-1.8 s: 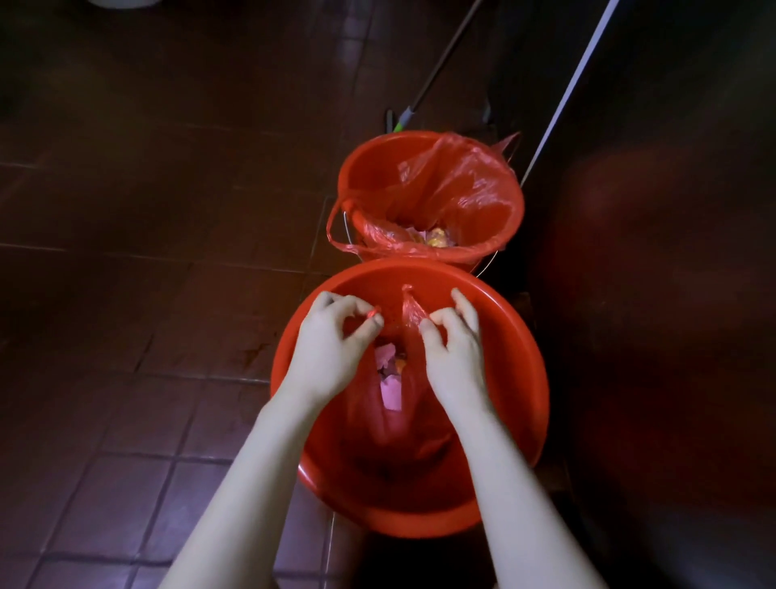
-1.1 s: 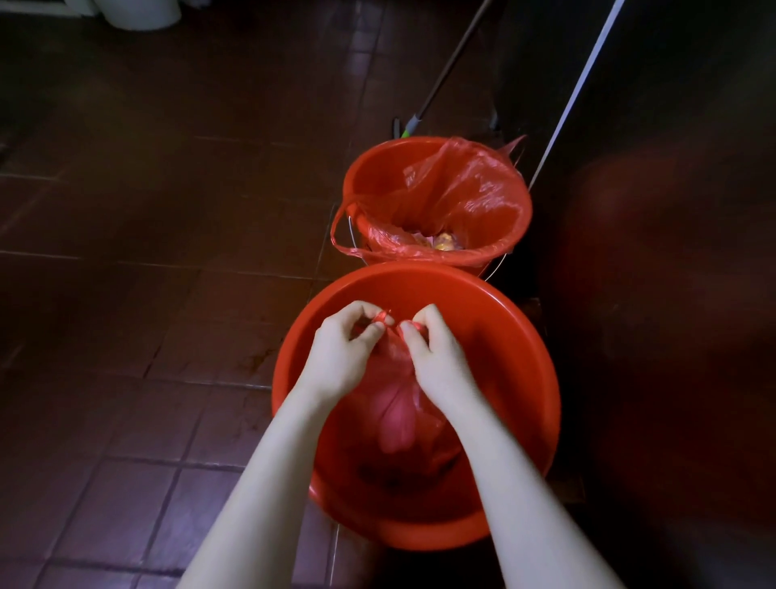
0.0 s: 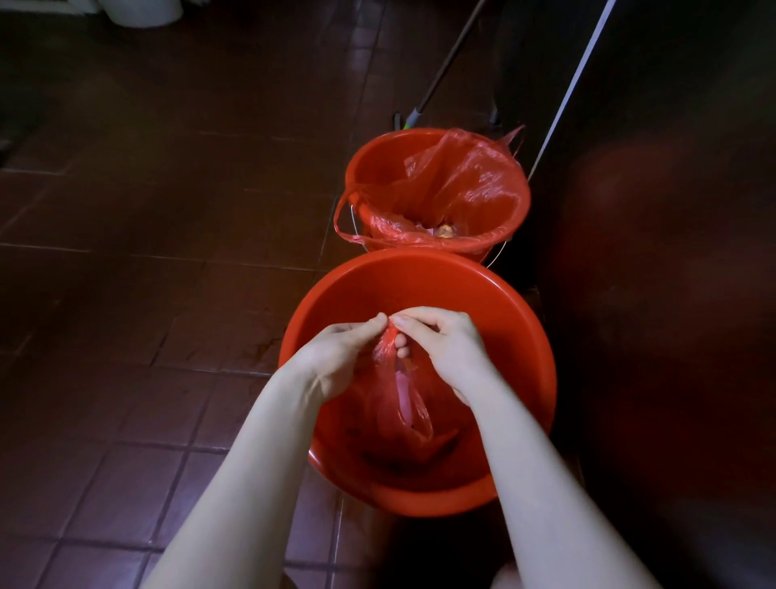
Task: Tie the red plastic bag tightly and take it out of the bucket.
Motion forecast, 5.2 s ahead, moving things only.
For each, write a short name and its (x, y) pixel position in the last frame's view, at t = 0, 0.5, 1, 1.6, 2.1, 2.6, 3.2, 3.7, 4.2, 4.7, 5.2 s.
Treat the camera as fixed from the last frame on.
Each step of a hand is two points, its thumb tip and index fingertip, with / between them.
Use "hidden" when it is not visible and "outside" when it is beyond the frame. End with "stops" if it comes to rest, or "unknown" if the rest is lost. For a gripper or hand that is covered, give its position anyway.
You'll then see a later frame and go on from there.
red plastic bucket: (418, 381) (418, 381) (418, 381) (418, 381) (418, 381) (418, 381) (418, 381) (418, 381) (401, 377) (230, 335) (216, 263)
red plastic bag with pink contents: (403, 403) (400, 409) (400, 415) (396, 399) (399, 403) (405, 404) (409, 408) (404, 394) (249, 264) stops
left hand: (388, 316)/(402, 343) (393, 336)/(404, 356) (398, 370)/(378, 364) (381, 321)/(369, 331) (360, 297)/(368, 318) (388, 351)/(383, 345) (316, 355)/(313, 358) (334, 366)/(328, 358) (351, 519)/(353, 472) (233, 453)/(226, 435) (276, 313)/(256, 307)
right hand: (396, 317)/(386, 320) (406, 322)/(399, 330) (407, 367)/(396, 362) (396, 334)/(403, 335) (417, 339)/(415, 341) (404, 330)/(406, 340) (446, 387)/(455, 387) (472, 398)/(461, 380) (516, 386)/(523, 342) (374, 295)/(373, 265) (439, 250)/(424, 224)

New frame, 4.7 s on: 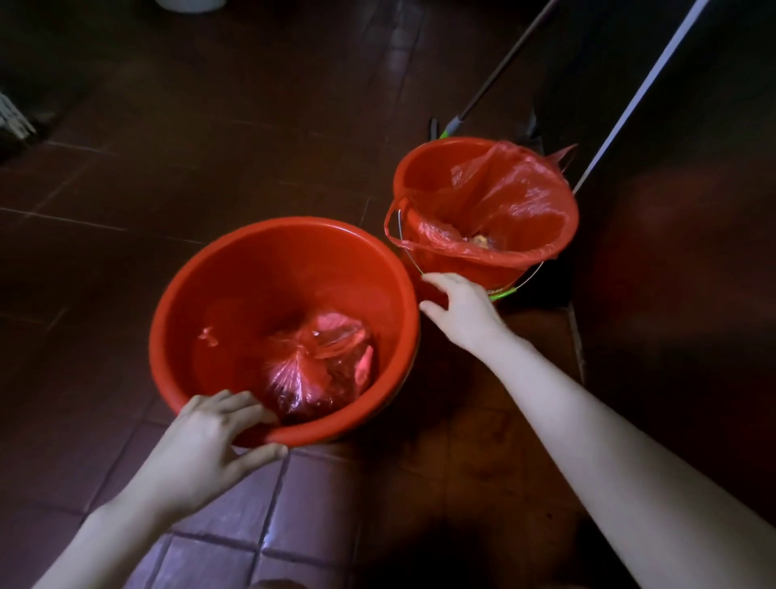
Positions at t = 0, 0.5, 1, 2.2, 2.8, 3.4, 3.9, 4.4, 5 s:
red plastic bucket: (285, 330) (270, 257) (272, 244) stops
red plastic bucket: (485, 213) (484, 220) (486, 288) (465, 399) stops
red plastic bag with wrappers: (495, 206) (495, 206) (495, 206) (477, 389) (480, 385) (450, 380) (444, 398) (453, 409) (446, 395)
left hand: (288, 449)/(276, 430) (325, 312)/(304, 303) (351, 281)/(338, 266) (464, 330)/(497, 273) (454, 302)/(469, 266) (436, 279)/(442, 269) (450, 307)/(443, 307) (484, 364)/(461, 365) (428, 330)/(411, 334)
right hand: (423, 303)/(423, 272) (488, 263)/(474, 235) (483, 371)/(469, 342) (575, 363)/(584, 371) (577, 311)/(625, 283) (467, 264)/(448, 283) (447, 290)/(433, 322) (466, 283)/(466, 308) (453, 326)/(441, 318)

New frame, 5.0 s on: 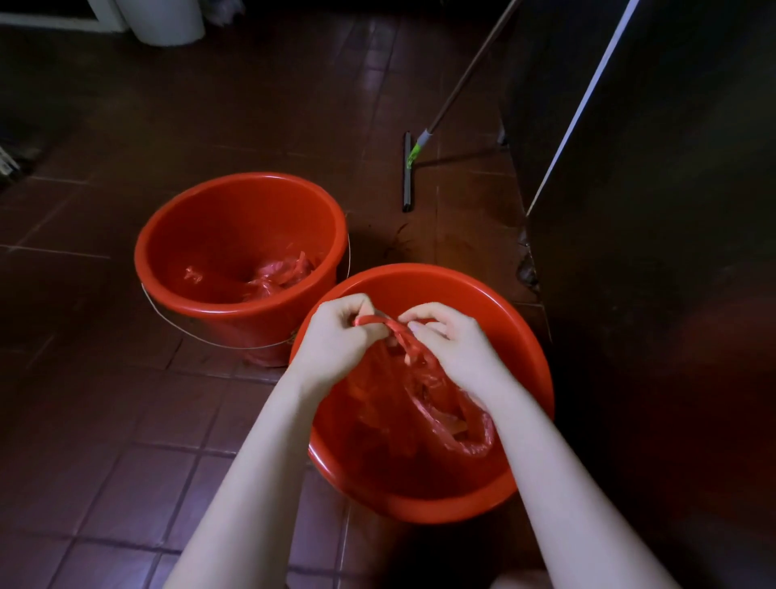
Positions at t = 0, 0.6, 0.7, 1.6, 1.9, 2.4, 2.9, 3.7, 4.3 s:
red plastic bucket: (242, 260) (242, 260) (242, 260) (242, 260) (242, 260) (242, 260) (242, 260) (242, 263) (234, 330)
red plastic bag with wrappers: (418, 395) (416, 401) (414, 398) (410, 407) (411, 411) (411, 414) (412, 409) (449, 370) (445, 366)
left hand: (385, 331)/(366, 335) (395, 321)/(360, 335) (392, 319)/(362, 336) (349, 299)/(341, 322) (404, 351)/(372, 349) (343, 370)/(339, 365) (320, 442)/(318, 403) (308, 317)/(297, 280) (265, 431)/(273, 391)
right hand: (408, 326)/(396, 319) (393, 358)/(396, 335) (398, 360)/(396, 332) (462, 330)/(493, 360) (428, 321)/(434, 349) (454, 390)/(470, 394) (429, 401)/(431, 366) (466, 359)/(460, 345) (458, 352)/(455, 341)

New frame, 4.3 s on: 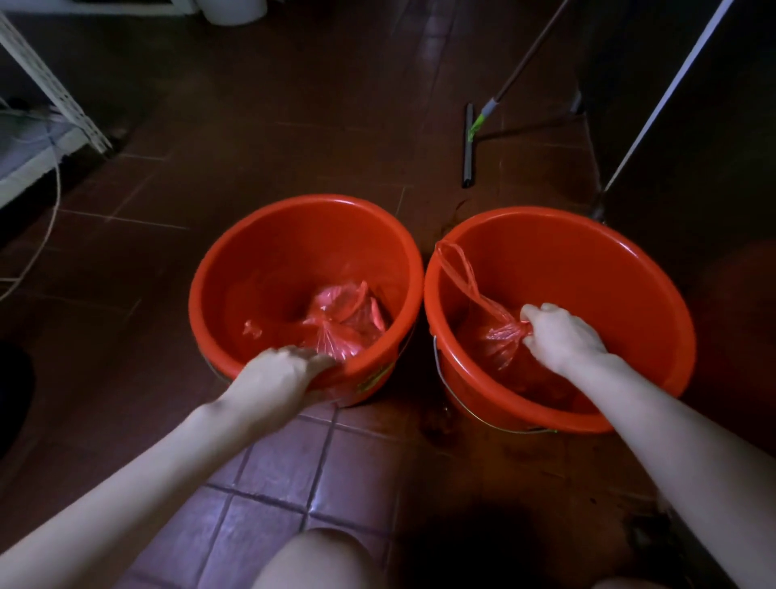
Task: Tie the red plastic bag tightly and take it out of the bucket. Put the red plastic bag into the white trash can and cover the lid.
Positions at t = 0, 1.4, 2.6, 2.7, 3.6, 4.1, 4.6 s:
red plastic bag with pink contents: (342, 321) outside hidden outside outside outside outside
red plastic bag with wrappers: (509, 346) (618, 191) outside outside outside outside outside
left hand: (334, 392)/(340, 356) outside unknown
right hand: (527, 332)/(523, 320) outside unknown

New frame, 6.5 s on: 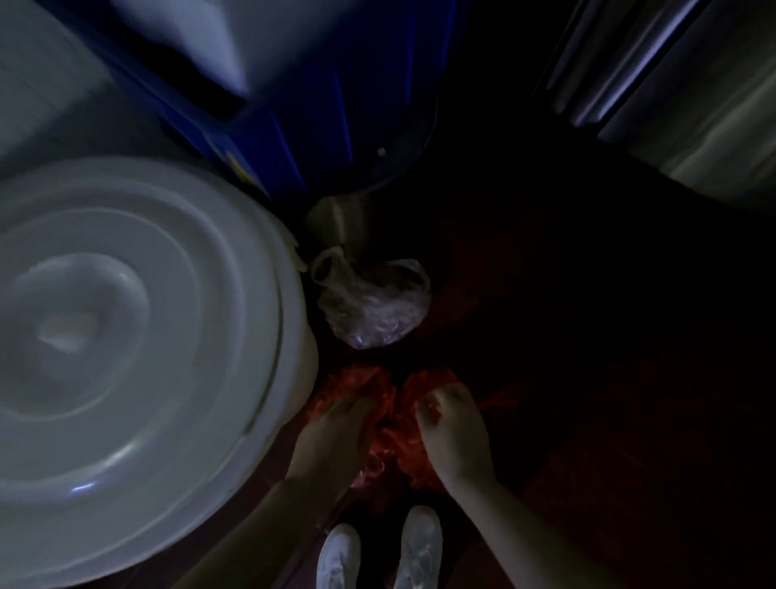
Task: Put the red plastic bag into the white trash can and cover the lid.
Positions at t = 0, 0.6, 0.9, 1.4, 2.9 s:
red plastic bag with pink contents: (358, 419) (184, 500) hidden hidden hidden
red plastic bag with wrappers: (424, 427) (391, 475) (391, 475) (391, 475) hidden
white round trash can lid: (79, 340) (79, 340) (74, 360) (59, 372) outside
left hand: (367, 423)/(377, 402) (21, 419)/outside (2, 420)/outside outside outside
right hand: (420, 398)/(421, 397) (62, 361)/(77, 311) (25, 346)/(33, 320) (3, 361)/(8, 357) outside

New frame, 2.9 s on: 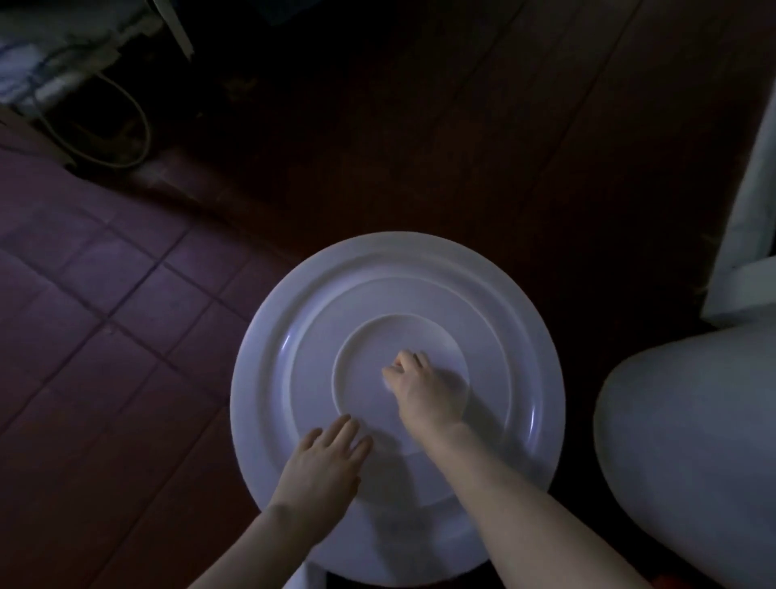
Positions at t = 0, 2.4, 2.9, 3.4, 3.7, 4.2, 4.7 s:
white round trash can lid: (398, 398) (400, 373) stops

